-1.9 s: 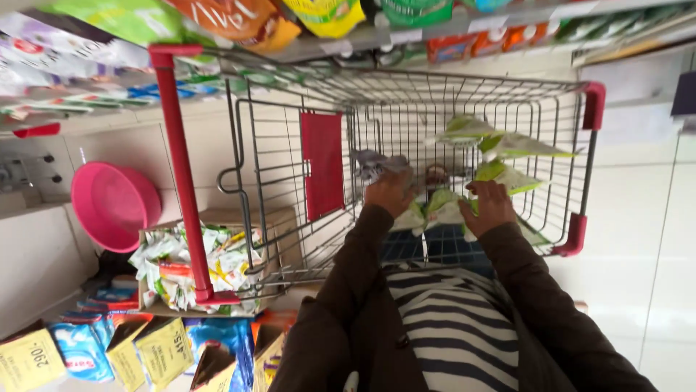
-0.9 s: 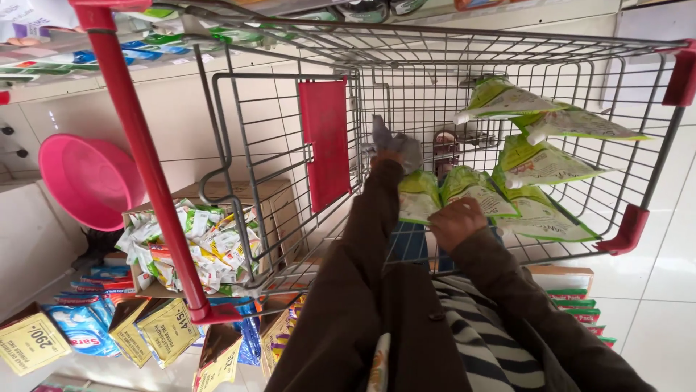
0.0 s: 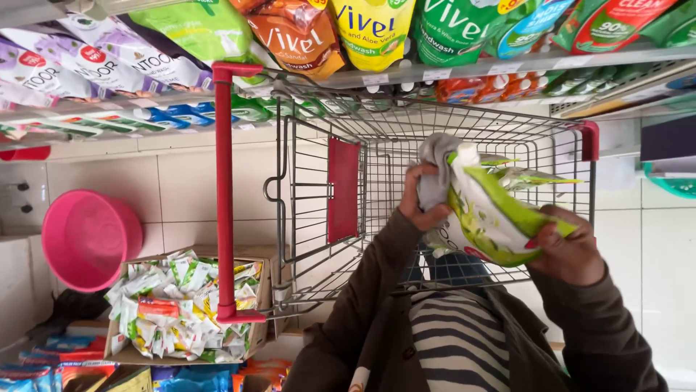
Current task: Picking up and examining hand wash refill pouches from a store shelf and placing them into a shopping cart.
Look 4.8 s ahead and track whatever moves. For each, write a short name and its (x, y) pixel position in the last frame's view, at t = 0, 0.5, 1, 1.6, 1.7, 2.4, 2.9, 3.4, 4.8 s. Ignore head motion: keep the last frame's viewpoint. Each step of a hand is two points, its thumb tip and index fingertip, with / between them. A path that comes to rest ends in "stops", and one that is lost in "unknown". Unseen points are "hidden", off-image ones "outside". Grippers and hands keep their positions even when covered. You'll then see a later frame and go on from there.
grey cleaning cloth: (437, 174) (406, 205) (440, 168) (526, 267) (524, 264) (502, 283) (497, 174) (466, 197) (624, 159)
green and white Santoor refill pouch: (495, 216) (474, 215) (477, 184) (552, 154) (544, 151) (569, 161) (570, 169) (541, 181) (529, 226)
left hand: (448, 206)/(433, 169) (429, 201)/(430, 200) (472, 187)/(434, 160) (542, 298)/(556, 300) (550, 296)/(559, 298) (512, 297)/(514, 292) (526, 205)/(491, 163) (486, 193)/(468, 195) (479, 201)/(503, 187)
right hand: (558, 241)/(550, 250) (512, 207)/(510, 179) (494, 224)/(485, 224) (601, 184)/(540, 172) (592, 184)/(532, 173) (628, 193)/(563, 164) (619, 205)/(561, 172) (558, 212)/(546, 204) (571, 236)/(559, 226)

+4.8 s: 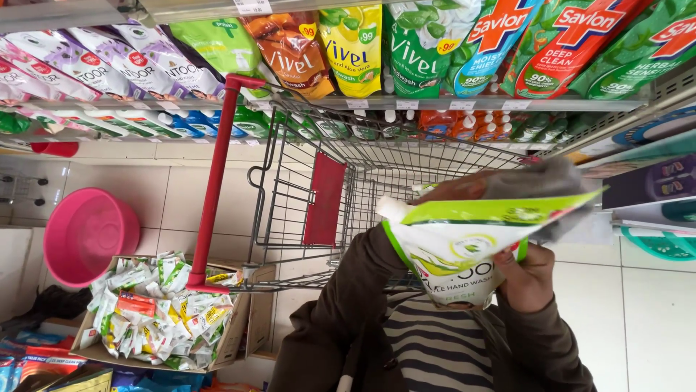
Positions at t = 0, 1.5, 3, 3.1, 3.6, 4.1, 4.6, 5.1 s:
grey cleaning cloth: (549, 191) (432, 290) (449, 267) (444, 263) (412, 221) stops
green and white Santoor refill pouch: (468, 240) (533, 198) (565, 188) (565, 192) (532, 200) (466, 197) (451, 203) (523, 92)
left hand: (431, 217)/(456, 209) (426, 224)/(454, 239) (440, 226)/(462, 237) (438, 228)/(454, 227) (415, 218)/(403, 195) (440, 249)/(436, 210) (437, 246)/(423, 217) (479, 163)/(456, 115)
right hand: (499, 249)/(490, 240) (557, 238)/(537, 222) (569, 229)/(552, 215) (562, 231)/(548, 213) (542, 231)/(530, 214) (494, 214)/(481, 202) (441, 264)/(462, 216) (487, 182)/(546, 94)

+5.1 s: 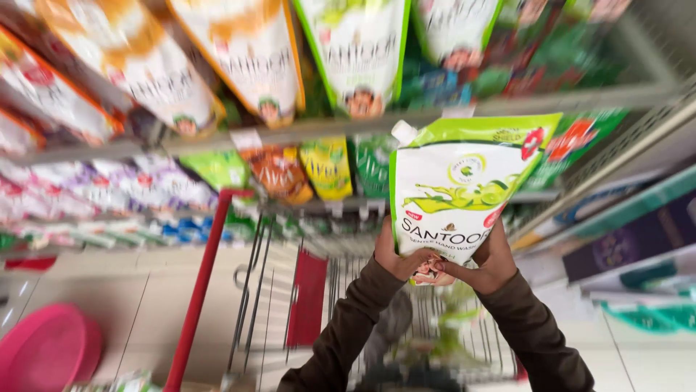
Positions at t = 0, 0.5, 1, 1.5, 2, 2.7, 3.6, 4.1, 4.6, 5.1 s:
grey cleaning cloth: (389, 324) (389, 324) (389, 324) (389, 324) (389, 324) (385, 318) (369, 315) (371, 297) (386, 293) (373, 292)
green and white Santoor refill pouch: (451, 196) (504, 46) (471, 25) (464, 36) hidden hidden hidden hidden hidden hidden
green Santoor refill pouch with red Super Saver band: hidden hidden hidden hidden (411, 363) (411, 363) (424, 341) (422, 329) (434, 338) (435, 325)
left hand: (434, 251)/(410, 214) (472, 103)/(441, 66) (455, 74)/(428, 46) (445, 124)/(404, 86) (411, 261)/(400, 238) (386, 341)/(382, 338) (357, 321)/(350, 311) (377, 314)/(359, 292) (398, 311)/(404, 301) (380, 297)/(388, 299)
right hand: (441, 266)/(469, 197) (476, 131)/(538, 42) (458, 106)/(485, 40) (455, 114)/(528, 52) (452, 243)/(456, 238) (416, 360)/(411, 339) (423, 339)/(428, 337) (425, 331)/(430, 336) (431, 337)/(432, 337) (434, 342)/(437, 318)

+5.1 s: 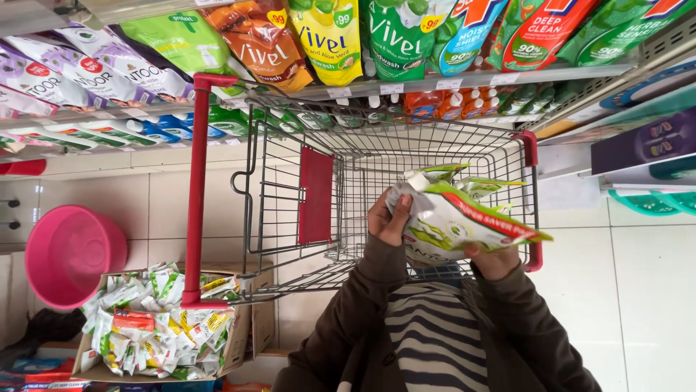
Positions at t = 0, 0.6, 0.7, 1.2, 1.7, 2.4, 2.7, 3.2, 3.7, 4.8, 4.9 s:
grey cleaning cloth: (405, 198) (429, 212) (425, 211) (424, 221) (374, 203) (427, 219) (417, 225) (426, 239) (459, 225) (425, 218) (425, 222)
green Santoor refill pouch with red Super Saver band: (459, 221) (473, 231) (473, 231) (472, 246) (475, 225) (482, 200) (495, 195) (516, 185) (519, 188) (506, 226) (497, 230)
left hand: (407, 200)/(415, 201) (415, 215)/(424, 195) (413, 210)/(419, 189) (412, 221)/(424, 215) (348, 189)/(347, 196) (476, 261)/(496, 253) (471, 264)/(474, 255) (448, 254)/(455, 245) (445, 230)/(441, 219) (412, 200)/(422, 226) (412, 193)/(429, 209)
right hand: (465, 244)/(468, 218) (494, 235)/(497, 222) (493, 237)/(495, 227) (491, 242)/(491, 227) (512, 231)/(508, 231) (553, 207)/(496, 188) (573, 199)/(513, 165) (602, 195)/(540, 149) (598, 201)/(539, 155) (599, 225)/(541, 188) (524, 251)/(563, 219)

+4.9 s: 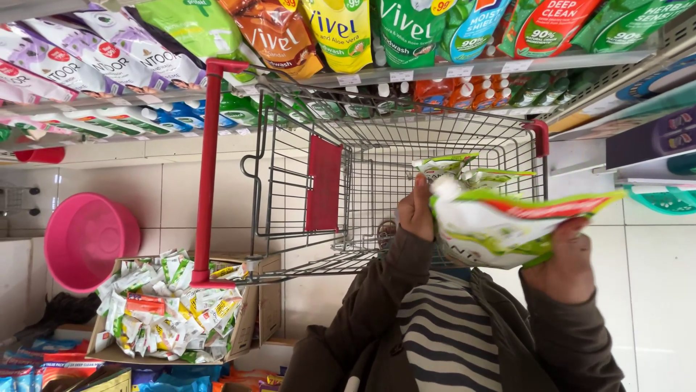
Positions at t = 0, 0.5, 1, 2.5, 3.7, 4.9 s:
grey cleaning cloth: (431, 214) (429, 241) (480, 247) (424, 244) hidden (424, 243)
green Santoor refill pouch with red Super Saver band: (506, 225) (508, 282) (570, 295) (576, 291) (567, 283) (561, 250)
left hand: (419, 184)/(436, 201) (517, 257)/(516, 203) (536, 230)/(543, 178) (466, 233)/(487, 240) (452, 251)/(476, 207) (459, 275)/(471, 256)
right hand: (532, 245)/(573, 214) (553, 242)/(522, 246) (640, 291)/(600, 284) (681, 244)/(670, 277) (693, 229)/(675, 261) (673, 229)/(648, 239)

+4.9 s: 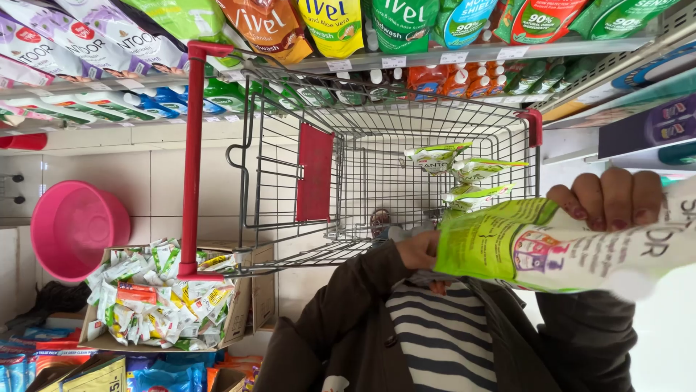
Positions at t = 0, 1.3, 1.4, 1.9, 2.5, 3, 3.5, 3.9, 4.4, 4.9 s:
grey cleaning cloth: (413, 234) (374, 207) (374, 207) (374, 207) (374, 207) (374, 207) (374, 207) (374, 207) (374, 207) (380, 203)
green Santoor refill pouch with red Super Saver band: (549, 245) (449, 181) (459, 166) outside outside outside outside hidden hidden hidden
left hand: (448, 266)/(461, 246) (437, 218)/(433, 204) (445, 209)/(443, 190) (578, 31)/outside outside outside outside (402, 191)/(390, 162) (374, 242)/(373, 235) (379, 230)/(376, 229)
right hand: (663, 224)/(637, 234) (450, 244)/(468, 197) (457, 236)/(477, 184) (593, 65)/outside outside outside outside (494, 161)/(490, 162) (458, 178)/(454, 177) (447, 161)/(444, 163)

